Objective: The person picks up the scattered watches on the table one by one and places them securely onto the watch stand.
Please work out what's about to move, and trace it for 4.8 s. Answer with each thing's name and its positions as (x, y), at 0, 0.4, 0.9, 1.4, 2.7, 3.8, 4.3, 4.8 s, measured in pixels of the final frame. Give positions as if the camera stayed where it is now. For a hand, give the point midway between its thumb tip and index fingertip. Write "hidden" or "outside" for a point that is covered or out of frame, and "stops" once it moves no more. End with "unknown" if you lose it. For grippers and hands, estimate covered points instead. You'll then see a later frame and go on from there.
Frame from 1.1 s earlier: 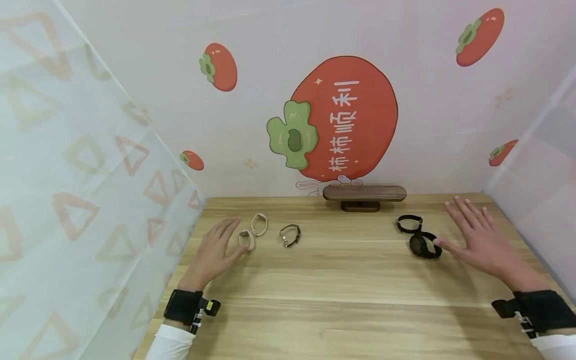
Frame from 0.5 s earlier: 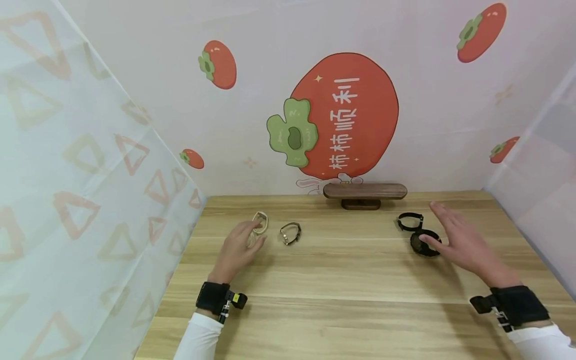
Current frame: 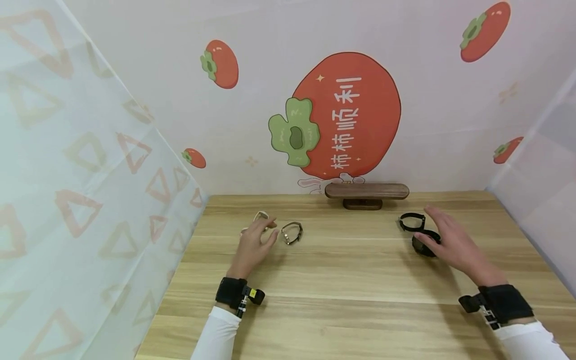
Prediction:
left hand: (273, 226) (279, 220) (291, 215) (294, 212) (314, 195) (323, 190) (322, 193) (322, 195)
right hand: (418, 222) (414, 220) (408, 218) (404, 213) (402, 198) (404, 190) (405, 193) (402, 195)

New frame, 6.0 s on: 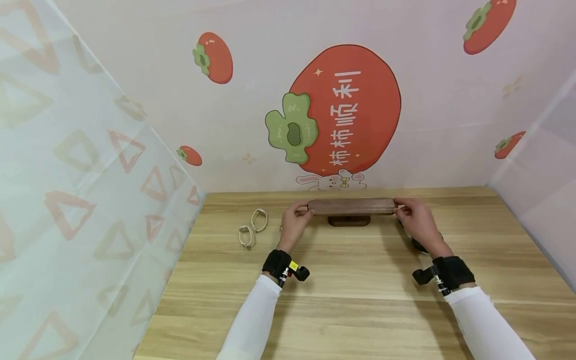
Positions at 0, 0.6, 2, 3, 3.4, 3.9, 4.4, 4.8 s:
wooden watch stand: (351, 209) (344, 216) (339, 220) stops
left hand: (308, 207) (302, 215) (296, 220) stops
right hand: (392, 205) (385, 212) (381, 220) (391, 230) (412, 236) (418, 239) stops

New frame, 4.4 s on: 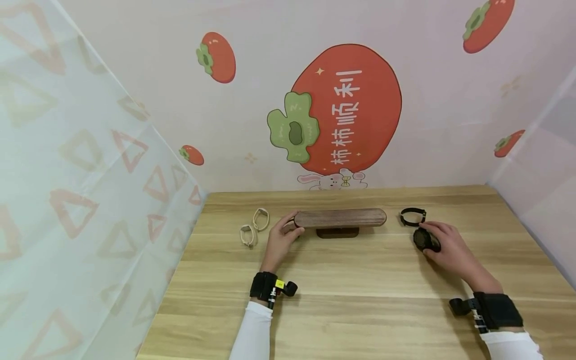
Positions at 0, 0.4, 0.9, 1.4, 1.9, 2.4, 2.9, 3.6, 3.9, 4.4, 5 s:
chunky black digital watch: (427, 240) (427, 240) (426, 240) (426, 240) (423, 236) (419, 233) (416, 231) (413, 228) (411, 227) (407, 226) (402, 222)
right hand: (419, 239) (418, 239) (418, 240) (417, 238) (416, 235) (414, 232) (411, 229) (409, 229) (406, 227) (403, 225) (398, 222)

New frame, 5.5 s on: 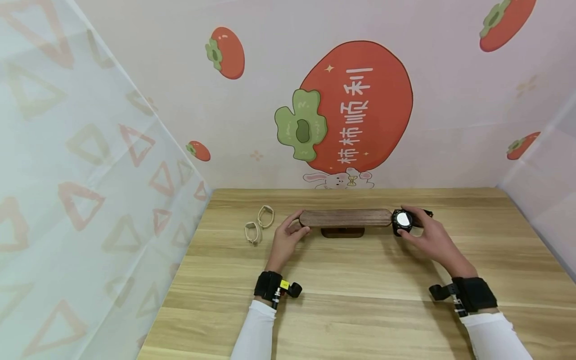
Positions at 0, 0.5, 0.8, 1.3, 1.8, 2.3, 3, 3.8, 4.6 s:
chunky black digital watch: (402, 221) (397, 219) (394, 219) (393, 219) (391, 217) (388, 217) (384, 216) (380, 217) (371, 215)
right hand: (400, 220) (394, 219) (392, 219) (390, 218) (387, 217) (385, 217) (381, 217) (376, 217) (368, 216)

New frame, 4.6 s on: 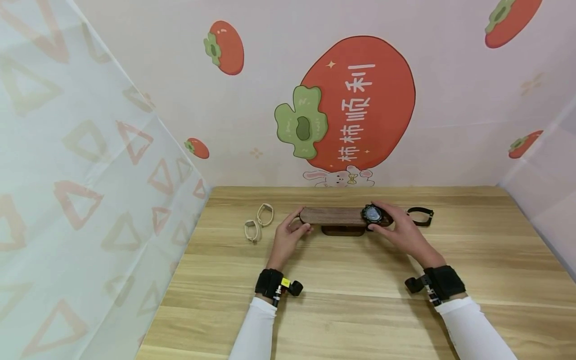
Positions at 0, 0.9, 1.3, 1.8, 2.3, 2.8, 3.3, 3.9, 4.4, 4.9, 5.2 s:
chunky black digital watch: (372, 214) (367, 214) (364, 214) (362, 213) (359, 214) stops
right hand: (368, 215) (363, 215) (360, 215) (357, 215) (356, 215) (354, 215) (353, 215) (361, 214) (396, 214) (426, 215) (424, 219)

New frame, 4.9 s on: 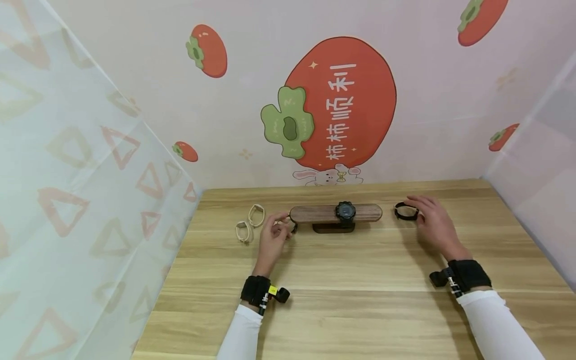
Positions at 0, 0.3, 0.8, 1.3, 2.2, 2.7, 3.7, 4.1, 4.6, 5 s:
black watch with slimmer strap: (406, 211) (406, 211) (405, 213) (404, 214) (396, 219) (394, 223) (376, 236) (366, 239) (358, 241) (352, 239)
left hand: (284, 221) (288, 225) (291, 227) (294, 229) (297, 231) (301, 231) (320, 235) (329, 238) (338, 241) (342, 241)
right hand: (412, 209) (410, 214) (410, 216) (412, 219) (398, 224) (394, 225) (371, 233) (361, 236) (354, 237) (348, 235)

